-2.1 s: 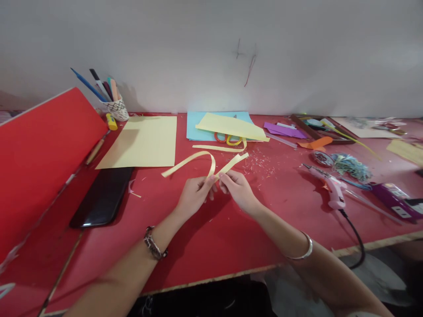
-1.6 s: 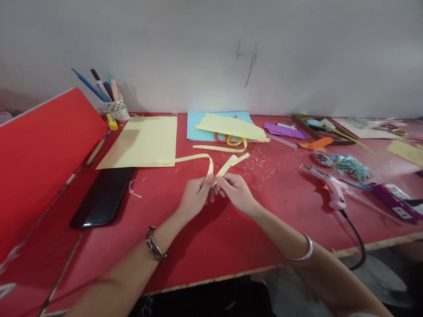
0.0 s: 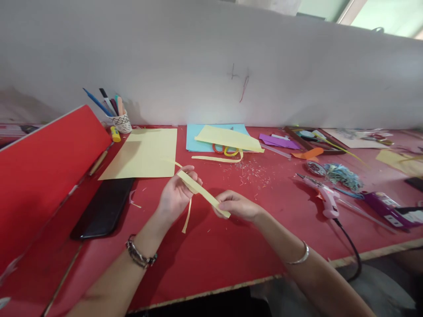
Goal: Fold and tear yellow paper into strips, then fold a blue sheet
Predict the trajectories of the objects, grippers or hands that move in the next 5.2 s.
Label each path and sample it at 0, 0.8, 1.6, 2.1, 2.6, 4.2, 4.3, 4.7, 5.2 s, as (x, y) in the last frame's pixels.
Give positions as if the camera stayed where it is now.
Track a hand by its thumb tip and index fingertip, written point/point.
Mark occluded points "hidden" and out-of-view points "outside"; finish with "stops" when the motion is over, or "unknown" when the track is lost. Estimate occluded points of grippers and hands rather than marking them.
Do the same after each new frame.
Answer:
folded yellow paper strip: (204, 193) (190, 210) (199, 214) (194, 213) stops
left hand: (185, 172)/(191, 170) (200, 181)/(206, 192) (192, 205)/(196, 207) (87, 219)/(80, 203) (93, 220)/(80, 205) unknown
right hand: (217, 207)/(225, 217) (213, 194)/(210, 184) (214, 189)/(214, 191) (212, 191)/(212, 194) stops

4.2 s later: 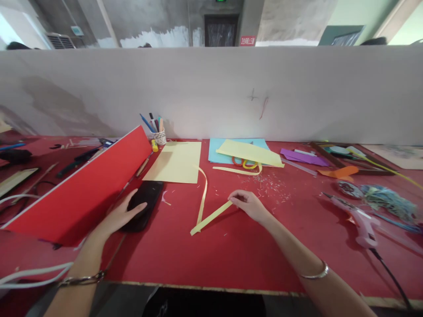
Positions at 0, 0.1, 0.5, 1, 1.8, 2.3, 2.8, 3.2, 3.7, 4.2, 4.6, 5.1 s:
folded yellow paper strip: (213, 217) (212, 218) (212, 216) (212, 216) (213, 215) (228, 199) (233, 205) (225, 201) (225, 202) (225, 199) stops
right hand: (228, 200)/(229, 203) (228, 199)/(228, 203) (229, 199)/(229, 202) (229, 199)/(229, 202) (230, 199)/(230, 201) (236, 191)/(235, 193) (232, 202)/(226, 197) (232, 201)/(234, 209) (228, 204)/(228, 209) (230, 203)/(233, 213) (232, 203)/(227, 209) (233, 204)/(231, 211)

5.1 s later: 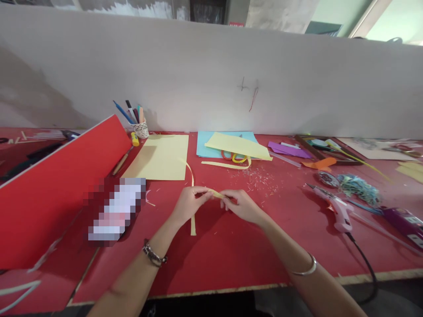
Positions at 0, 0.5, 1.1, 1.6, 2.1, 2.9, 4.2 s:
folded yellow paper strip: (215, 193) (216, 189) (217, 184) (216, 179) (216, 180) (217, 190) (217, 185)
left hand: (213, 193)/(215, 198) (206, 186)/(210, 190) (200, 180)/(205, 186) (194, 177)/(201, 181) (194, 176)/(200, 181) (208, 186)/(213, 193) (201, 182)/(203, 186)
right hand: (224, 200)/(221, 208) (224, 197)/(220, 203) (231, 189)/(229, 186) (236, 182)/(238, 183) (236, 183)/(238, 181) (223, 193)/(221, 189) (229, 190)/(232, 195)

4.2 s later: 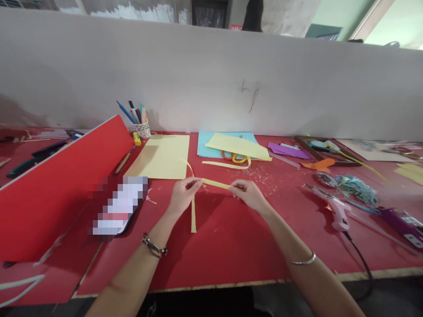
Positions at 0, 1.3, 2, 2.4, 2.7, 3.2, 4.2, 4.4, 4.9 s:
folded yellow paper strip: (217, 184) (215, 177) (219, 182) (227, 184) (224, 182) stops
long yellow paper strip: (193, 203) (193, 203) (193, 203) (197, 184) (208, 178) (216, 196) (213, 197) (217, 197) (216, 204)
left hand: (202, 181)/(204, 185) (191, 175)/(192, 180) (196, 180)/(195, 177) (196, 187)/(195, 189) (213, 195)/(214, 198) (215, 199)/(215, 203) (217, 201)/(210, 210) (214, 199)/(209, 209) (217, 205)/(211, 214)
right hand: (229, 189)/(232, 194) (235, 179)/(234, 181) (230, 186)/(229, 193) (235, 185)/(230, 175) (220, 199)/(213, 193) (222, 195)/(222, 197) (221, 196)/(224, 203) (225, 192)/(229, 200) (221, 202)/(224, 208)

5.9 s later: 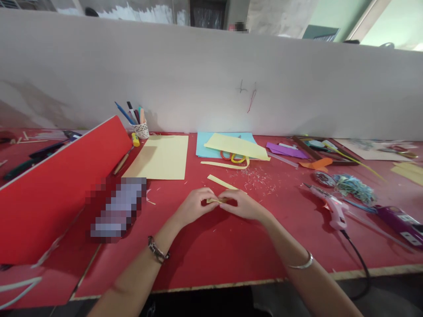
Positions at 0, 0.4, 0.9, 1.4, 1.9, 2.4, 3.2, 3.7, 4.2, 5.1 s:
long yellow paper strip: (215, 201) (221, 193) (257, 227) (251, 201) (230, 204) (212, 192) (211, 191) (220, 202) (216, 199) (217, 198)
left hand: (220, 203)/(218, 208) (218, 200)/(214, 197) (227, 212)/(219, 214) (213, 196)/(215, 195) (215, 196)/(216, 199) (198, 186)/(198, 189) (201, 186)/(200, 190) (217, 199)/(216, 203) (217, 199)/(213, 203) (214, 197)/(216, 204)
right hand: (219, 205)/(218, 206) (223, 193)/(224, 201) (229, 192)/(219, 192) (266, 223)/(250, 220) (236, 205)/(236, 208) (222, 193)/(225, 195) (222, 194)/(225, 197) (212, 202)/(211, 205) (213, 200)/(217, 210) (213, 201)/(218, 211)

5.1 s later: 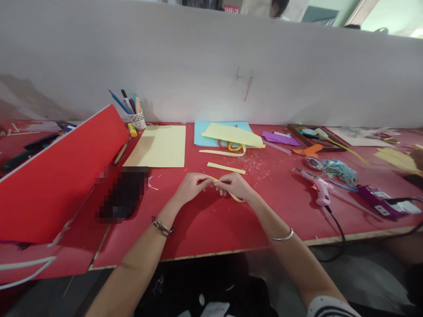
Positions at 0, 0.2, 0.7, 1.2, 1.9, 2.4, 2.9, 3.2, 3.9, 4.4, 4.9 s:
long yellow paper strip: (217, 180) (217, 180) (213, 173) (207, 165) (211, 163) (211, 163) (210, 176) (210, 176) (207, 169) (205, 165) (205, 165)
left hand: (214, 180)/(215, 187) (212, 178)/(214, 185) (200, 169)/(201, 178) (194, 163)/(194, 172) (192, 161)/(192, 171) (195, 164)/(195, 173) (207, 175)/(207, 183) (205, 174)/(206, 182) (194, 165)/(193, 172) (189, 162)/(189, 170) (187, 162)/(188, 169)
right hand: (213, 184)/(218, 193) (214, 186)/(220, 194) (221, 182)/(215, 176) (226, 172)/(224, 166) (230, 166)/(229, 174) (230, 165)/(227, 158) (213, 179)/(211, 183) (216, 179)/(213, 186) (222, 173)/(223, 180) (225, 169)/(225, 174) (225, 168)/(225, 173)

